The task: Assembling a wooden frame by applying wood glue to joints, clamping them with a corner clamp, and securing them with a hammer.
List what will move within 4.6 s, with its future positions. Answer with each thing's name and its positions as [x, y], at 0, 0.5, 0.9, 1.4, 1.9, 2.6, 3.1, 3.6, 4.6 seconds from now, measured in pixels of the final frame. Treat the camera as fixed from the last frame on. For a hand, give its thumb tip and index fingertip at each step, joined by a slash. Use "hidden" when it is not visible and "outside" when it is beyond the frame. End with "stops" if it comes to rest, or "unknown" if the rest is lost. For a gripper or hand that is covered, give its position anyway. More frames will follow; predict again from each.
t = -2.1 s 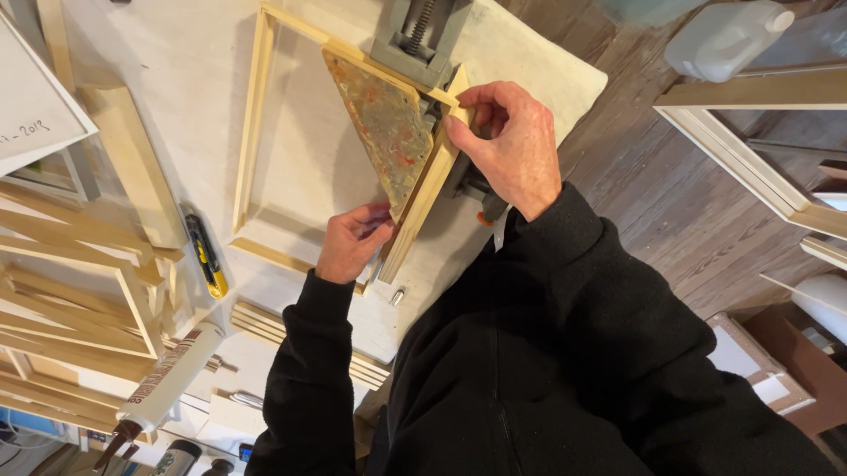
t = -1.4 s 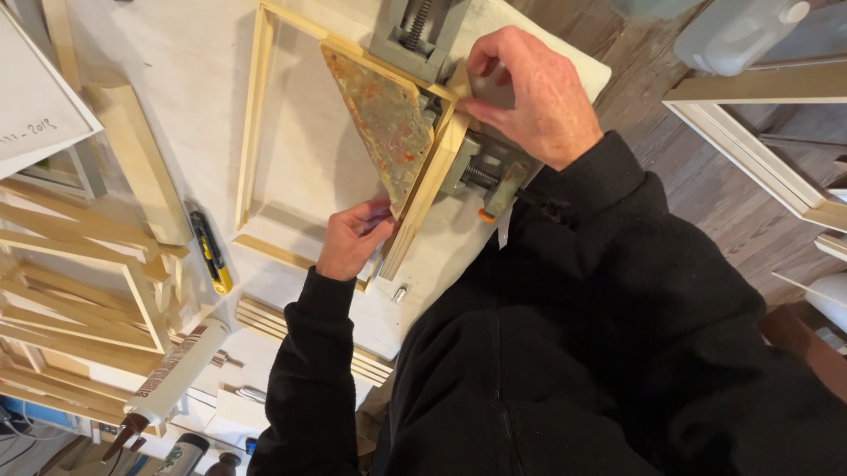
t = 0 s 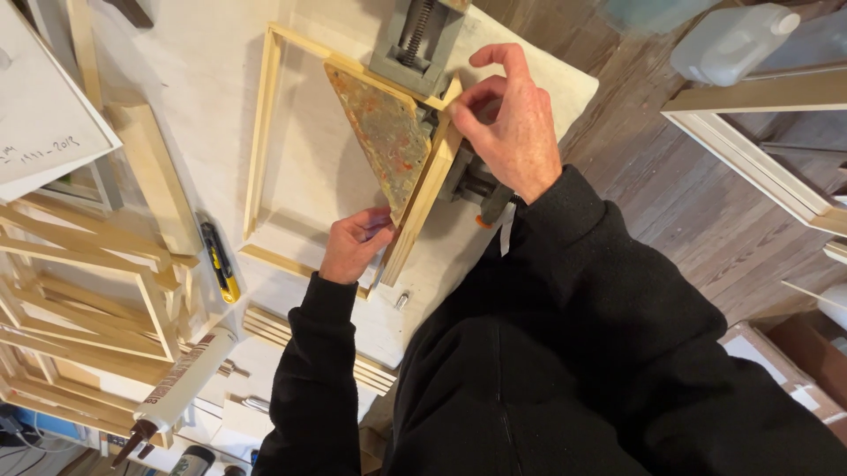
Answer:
light wooden rectangular frame: [335, 159] [344, 162] [327, 155] [320, 150] [324, 154] [315, 167] [315, 167] [315, 167] [318, 156]
black clamp screw handle: hidden [578, 228] [563, 219] [554, 217] [542, 213] [536, 216] [530, 225] [539, 213] [558, 189]
left hand: [390, 230]/[393, 207] [398, 231]/[402, 206] [386, 224]/[388, 200] [381, 223]/[384, 200] [378, 224]/[381, 203] [392, 163]/[380, 134] [408, 72]/[399, 15] [572, 262]/[544, 186] [371, 219]/[376, 199]
right hand: [464, 101]/[483, 65] [642, 184]/[650, 204] [565, 234]/[572, 207] [559, 224]/[555, 202] [535, 220]/[537, 207] [523, 230]/[534, 225] [511, 232]/[530, 232] [694, 223]/[563, 203] [552, 193]/[551, 210]

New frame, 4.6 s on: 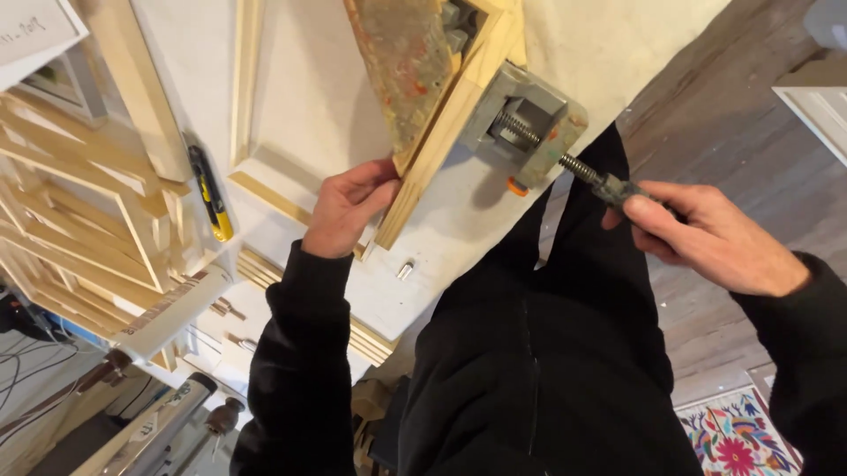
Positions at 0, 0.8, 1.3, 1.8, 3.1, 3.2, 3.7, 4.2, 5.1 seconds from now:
light wooden rectangular frame: [337, 93] [340, 90] [333, 91] [345, 94] [335, 96] [332, 97] [330, 99] [329, 99] [354, 107]
black clamp screw handle: [635, 201] [625, 228] [617, 206] hidden hidden hidden [614, 226] [619, 234] [598, 220]
mitred wooden spacer strip: [447, 126] [447, 126] [447, 126] [447, 126] [443, 145] [439, 146] [462, 126] stops
left hand: [391, 186]/[400, 160] [391, 189]/[402, 164] [392, 195]/[402, 170] [396, 198]/[405, 173] [390, 199]/[398, 172] [389, 200]/[395, 172] [386, 199]/[395, 173] [384, 203]/[393, 177] [442, 118]/[429, 59]
right hand: [629, 206]/[616, 223] [612, 197]/[599, 238] [585, 208]/[608, 206] [540, 110]/[587, 78] [523, 30]/[523, 33] [534, 26]/[525, 35] [603, 239]/[616, 199] [621, 204]/[588, 230] [582, 226]/[587, 207]

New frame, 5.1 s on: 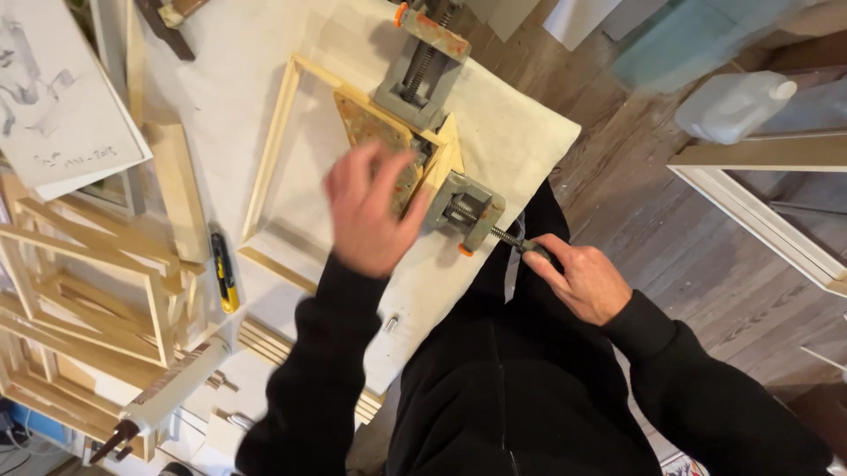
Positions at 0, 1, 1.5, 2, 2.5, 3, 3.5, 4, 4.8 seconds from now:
small metal strip of nails: [392, 323] [392, 323] [392, 323] [392, 323] [420, 353] [453, 433] [479, 421] [433, 324] [437, 327]
tiny single nail: hidden hidden hidden hidden hidden hidden hidden [450, 384] [433, 381]
black clamp screw handle: [540, 253] [517, 297] [554, 263] [527, 273] [554, 290] stops
black clamp screw handle: hidden [460, 19] [501, 40] [508, 24] [490, 65] stops
left hand: [419, 190]/[406, 157] [675, 274]/[603, 153] [569, 233]/[580, 240] [532, 262]/[523, 269] [419, 349]/[410, 347] [452, 458]/[457, 439] [470, 448]/[471, 433] [433, 334]/[422, 328] [436, 414]/[403, 436]
right hand: [531, 260]/[536, 247] outside/[619, 244] [512, 51]/[510, 8] [525, 38]/[516, 2] [459, 339]/[438, 335] [459, 453]/[438, 460] [478, 446]/[461, 453] [451, 380]/[460, 382] [445, 337]/[461, 346]

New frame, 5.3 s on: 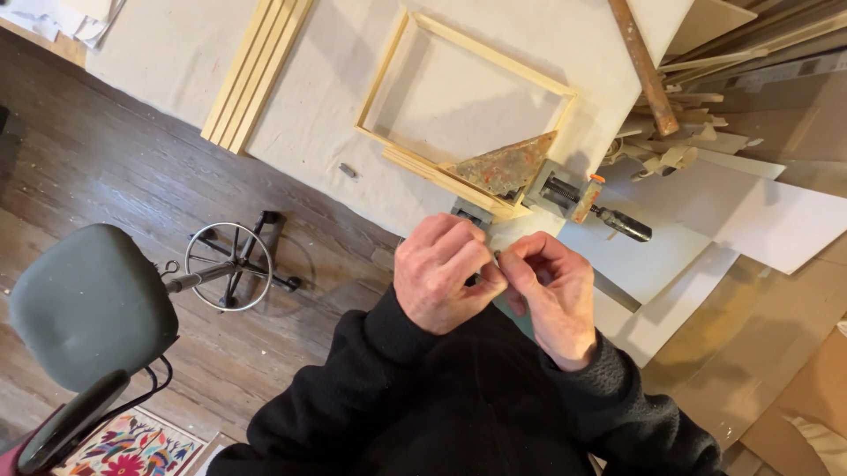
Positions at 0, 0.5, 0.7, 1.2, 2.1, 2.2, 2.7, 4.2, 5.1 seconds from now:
wooden-handled hammer: [639, 59] [639, 59] [639, 59] [639, 59] [659, 153] [621, 166] [583, 183] [573, 272] [585, 306]
tiny single nail: [498, 255] [517, 265] [508, 285] [565, 245] [553, 223] [552, 221] [547, 211] [545, 213] hidden
left hand: [493, 262]/[478, 259] [452, 272]/[437, 266] [499, 293]/[502, 277] [553, 255]/[558, 246] [542, 221]/[541, 220] [542, 222]/[541, 220] [541, 219]/[540, 212] [537, 220]/[535, 216] [534, 213]/[558, 147]
right hand: [512, 257]/[511, 267] [527, 267]/[525, 273] [519, 291]/[518, 280] [582, 246]/[579, 234] [605, 189]/[631, 180] [579, 208]/[605, 198] [553, 213]/[576, 207] [570, 320]/[589, 284] [569, 372]/[574, 365]

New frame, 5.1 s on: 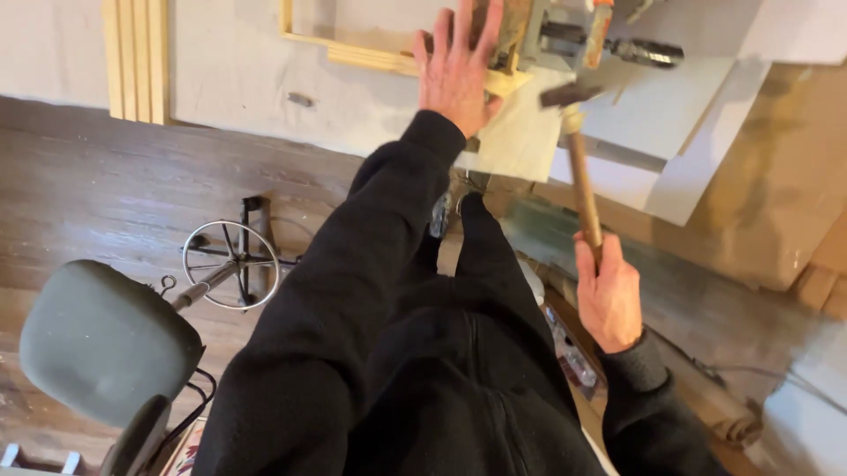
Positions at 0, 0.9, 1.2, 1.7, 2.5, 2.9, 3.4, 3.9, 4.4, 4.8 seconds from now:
wooden-handled hammer: [580, 172] [566, 124] [552, 137] [595, 120] outside outside stops
black clamp screw handle: [441, 214] hidden hidden hidden [446, 203] [448, 201] [453, 218] [453, 232] [454, 224] [450, 218]
black clamp screw handle: [648, 53] [648, 53] [648, 53] [648, 53] [648, 53] [625, 53] [646, 62] [640, 61] [651, 76] [643, 69]
left hand: [493, 95]/outside [490, 99]/[485, 2] [495, 97]/[489, 4] [493, 96]/outside [455, 204]/[431, 203] [469, 183]/[455, 206] [481, 215]/[459, 207] [439, 218]/[466, 224] [470, 215]/[450, 215] [441, 198]/[434, 195]
right hand: [584, 247]/[587, 238] [580, 201]/[586, 196] [576, 198]/[584, 194] [595, 199]/[596, 194] outside [606, 85]/[624, 87] [666, 23]/[648, 75] [659, 53]/[649, 57] [677, 33]/[655, 79] [654, 66]/[663, 22]

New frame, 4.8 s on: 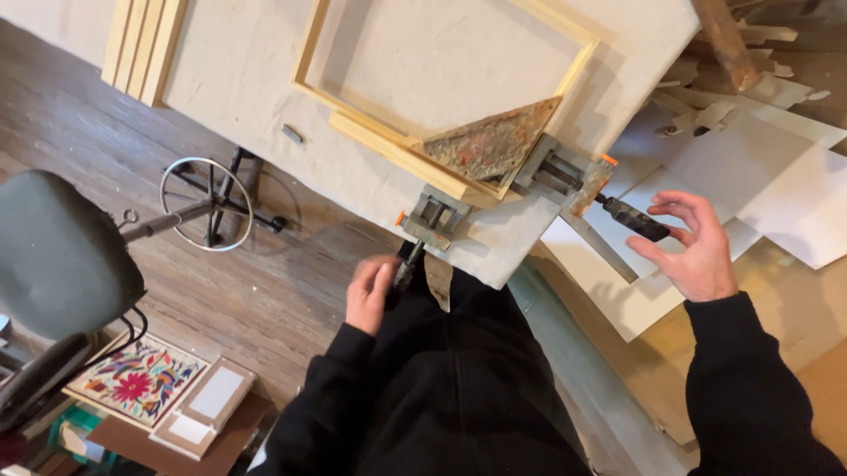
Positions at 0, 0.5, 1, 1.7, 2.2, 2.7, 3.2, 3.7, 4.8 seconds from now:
light wooden rectangular frame: [443, 66] [443, 66] [443, 66] [447, 45] outside outside [426, 12] stops
paint-stained triangular plate: [491, 143] [489, 132] [481, 91] [432, 42] stops
yellow and black utility knife: hidden hidden hidden outside outside outside outside outside [376, 204]
black clamp screw handle: [401, 278] [390, 269] [379, 261] stops
black clamp screw handle: [637, 221] [620, 204] stops
left hand: [391, 267]/[388, 258] [460, 193]/[443, 125] [463, 141]/[447, 57] [288, 14]/[285, 6] outside unknown
right hand: [633, 239]/[659, 202] [672, 212]/[686, 190] [654, 143]/[663, 121] [595, 4]/outside [530, 144]/[551, 142] [203, 23]/outside outside [210, 73]/[208, 68] [422, 210]/[431, 198]

